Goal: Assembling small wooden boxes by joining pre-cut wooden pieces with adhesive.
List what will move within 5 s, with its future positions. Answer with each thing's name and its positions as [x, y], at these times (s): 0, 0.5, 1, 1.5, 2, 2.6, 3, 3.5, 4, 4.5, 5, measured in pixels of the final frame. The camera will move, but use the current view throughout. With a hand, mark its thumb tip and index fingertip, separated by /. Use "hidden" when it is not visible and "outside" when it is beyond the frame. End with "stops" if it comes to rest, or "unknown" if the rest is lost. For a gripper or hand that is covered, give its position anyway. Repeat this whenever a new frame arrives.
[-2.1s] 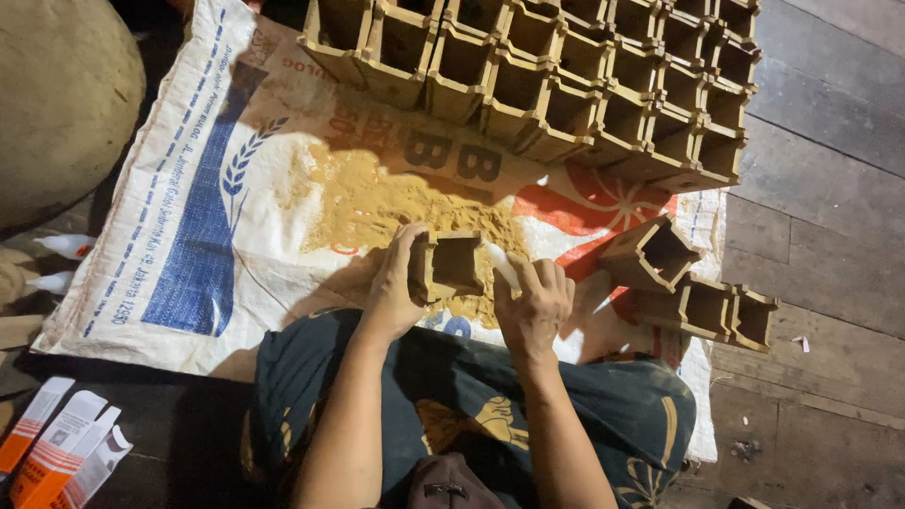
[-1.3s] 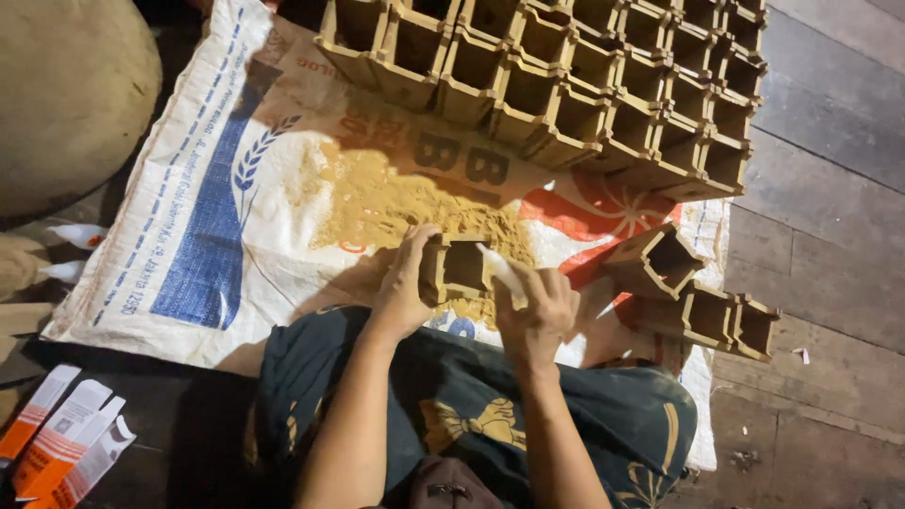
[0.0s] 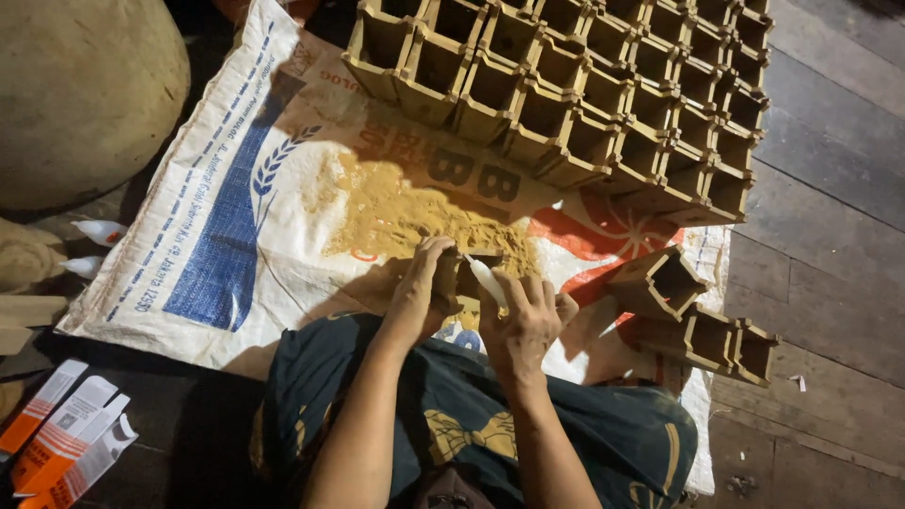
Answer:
small wooden box: [464, 279] [465, 275] [466, 273] [466, 274] [463, 273] [465, 275] [456, 265] [405, 252] [398, 251] [402, 250] [426, 249]
small white glue bottle: [486, 280] [496, 315] [479, 324] [480, 324] [494, 323] [480, 321] [543, 304] [588, 314] stops
left hand: [455, 294]/[452, 243] [444, 302]/[449, 235] [439, 304]/[447, 236] [443, 303]/[448, 233] [442, 302]/[449, 235] [444, 300]/[448, 237] [463, 301]/[430, 233] [364, 242]/[391, 227] [350, 240]/[377, 216] [350, 240]/[387, 221] [439, 267]/[382, 226]
right hand: [486, 283]/[493, 276] [493, 320]/[501, 310] [477, 327]/[484, 318] [480, 326]/[485, 319] [495, 325]/[496, 317] [483, 321]/[486, 317] [535, 306]/[554, 300] [588, 311]/[598, 316] [578, 317]/[597, 316] [590, 336]/[641, 319] [594, 330]/[647, 319]

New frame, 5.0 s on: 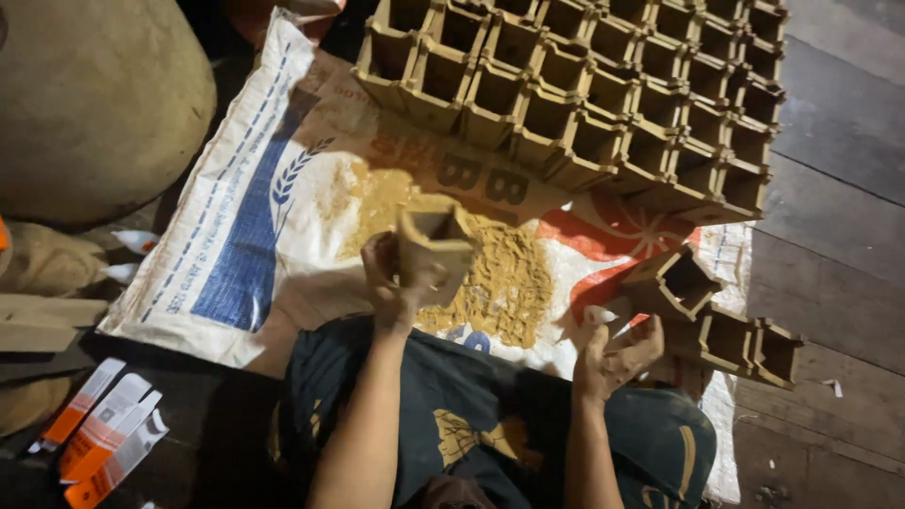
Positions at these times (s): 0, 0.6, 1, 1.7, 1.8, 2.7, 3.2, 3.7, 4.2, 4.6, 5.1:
small wooden box: [433, 252] [472, 274] [504, 271] [618, 214] [606, 205] [621, 207] [621, 207] [621, 207] [621, 207] [621, 207] [618, 220]
small wooden box: [460, 31] [460, 31] [460, 31] [460, 31] [460, 31] [460, 31] [460, 31] [459, 27] outside [322, 145] [318, 146]
small wooden box: [404, 14] [404, 14] [404, 14] [404, 14] [404, 14] [404, 14] [404, 14] [409, 10] [299, 7] [267, 173] [262, 172]
left hand: [444, 268]/[389, 230] [478, 298]/[458, 259] [511, 311]/[475, 255] [474, 259]/[453, 230] [471, 256]/[461, 244] [470, 263]/[460, 253] [465, 265]/[460, 256] [457, 256]/[454, 249] [466, 283]/[463, 269] stops
right hand: [603, 331]/[656, 318] [491, 303]/[511, 278] [498, 295]/[514, 287] [584, 224]/[614, 214] [599, 195]/[616, 181] [516, 69]/[509, 65] [482, 38]/[486, 22] [440, 12]/outside outside [290, 159]/[291, 120] [620, 249]/[622, 215]

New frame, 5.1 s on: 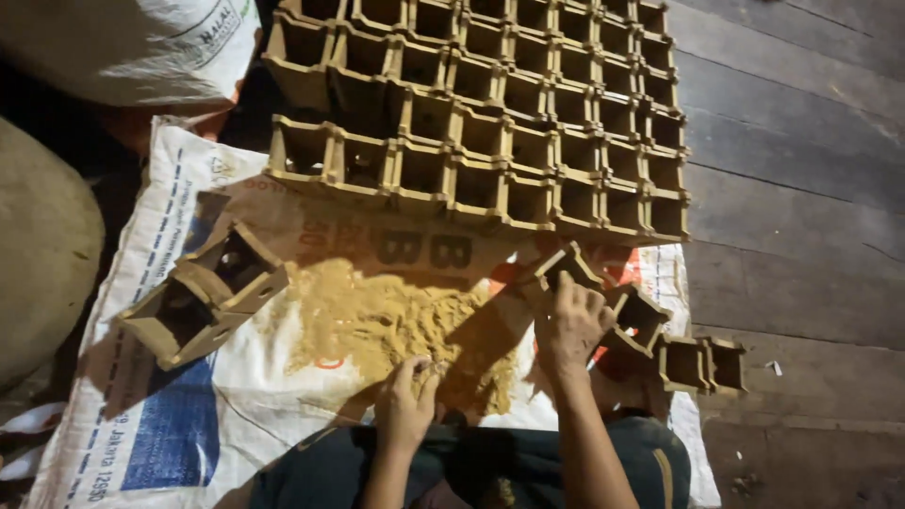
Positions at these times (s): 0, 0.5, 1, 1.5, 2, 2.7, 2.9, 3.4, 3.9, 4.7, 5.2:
small wooden box: [563, 279] [519, 262] [489, 252] [526, 253] [366, 75] [353, 69] [360, 77] [372, 106] stops
small wooden box: [238, 269] [238, 269] [238, 269] [238, 269] [238, 269] [238, 269] [238, 269] [238, 269] [238, 269] [332, 275] [454, 397]
left hand: [431, 376]/[426, 361] [428, 379]/[412, 365] [433, 374]/[420, 368] [426, 376]/[421, 361] [426, 382]/[424, 360] [426, 383]/[426, 359] [436, 374]/[426, 362] [437, 374]/[425, 359] [435, 378]/[426, 363] [390, 380]/[391, 362] [455, 417]/[459, 405]
right hand: [570, 303]/[566, 272] [554, 273]/[544, 266] [518, 265]/[505, 257] [563, 267]/[560, 257] [361, 100]/[376, 105] [353, 97]/[358, 110] [369, 103]/[366, 113] [344, 137]/[370, 143] [335, 156]/[341, 110] [358, 272]/[361, 288] [482, 385]/[482, 389]

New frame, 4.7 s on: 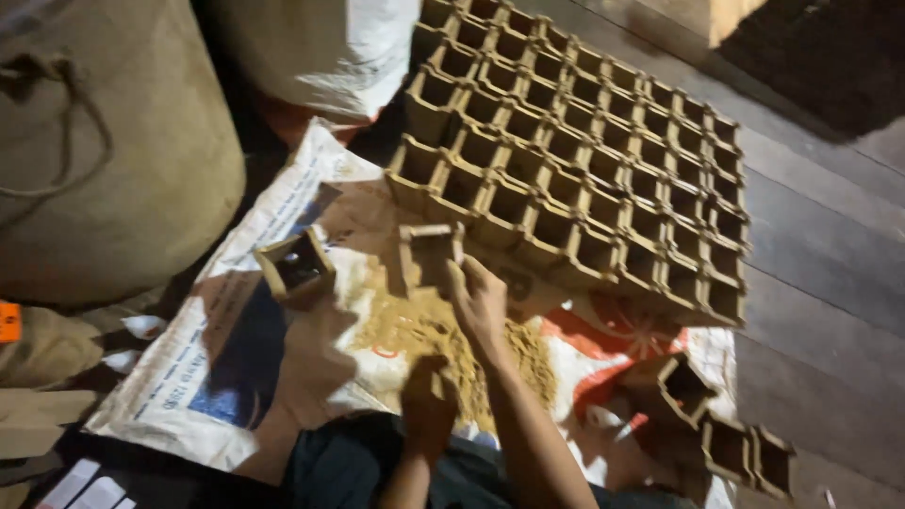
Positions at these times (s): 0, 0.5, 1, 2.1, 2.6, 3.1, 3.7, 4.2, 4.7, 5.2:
small wooden box: [431, 259] [510, 400] [480, 400] [483, 391] stops
left hand: [441, 378]/[446, 361] [505, 417]/[510, 407] [471, 400]/[460, 414] [459, 392]/[448, 412] [467, 397]/[453, 414] [476, 408]/[455, 410] [480, 396]/[461, 396] [484, 401]/[465, 397] stops
right hand: [451, 264]/[448, 279] [531, 398]/[531, 403] [514, 437]/[514, 412] [532, 381]/[532, 375] [516, 384]/[522, 369] [524, 370]/[520, 362] [524, 374]/[527, 374] [493, 402]/[501, 372] [488, 411]/[497, 372] [490, 408]/[505, 371]

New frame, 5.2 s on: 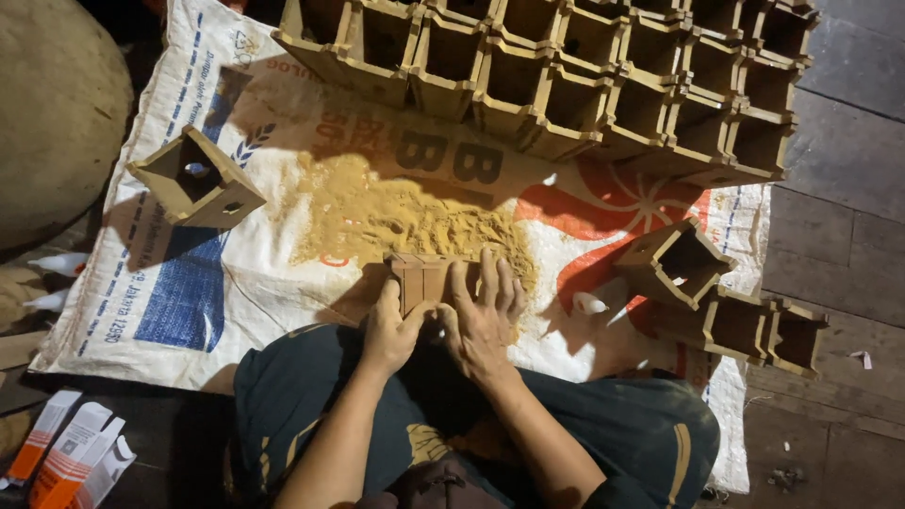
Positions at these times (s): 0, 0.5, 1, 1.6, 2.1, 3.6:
small wooden box: [430, 284] [429, 284] [382, 261] [450, 299] [451, 299] [435, 287]
left hand: [432, 301]/[411, 298] [429, 303]/[410, 300] [376, 265]/[367, 274] [439, 323]/[425, 317] [454, 321]/[426, 319] [429, 305]/[425, 276]
right hand: [437, 304]/[453, 263] [453, 296]/[445, 270] [448, 292]/[455, 284] [456, 291]/[463, 284] [492, 257]/[489, 253] [422, 311]/[422, 265]

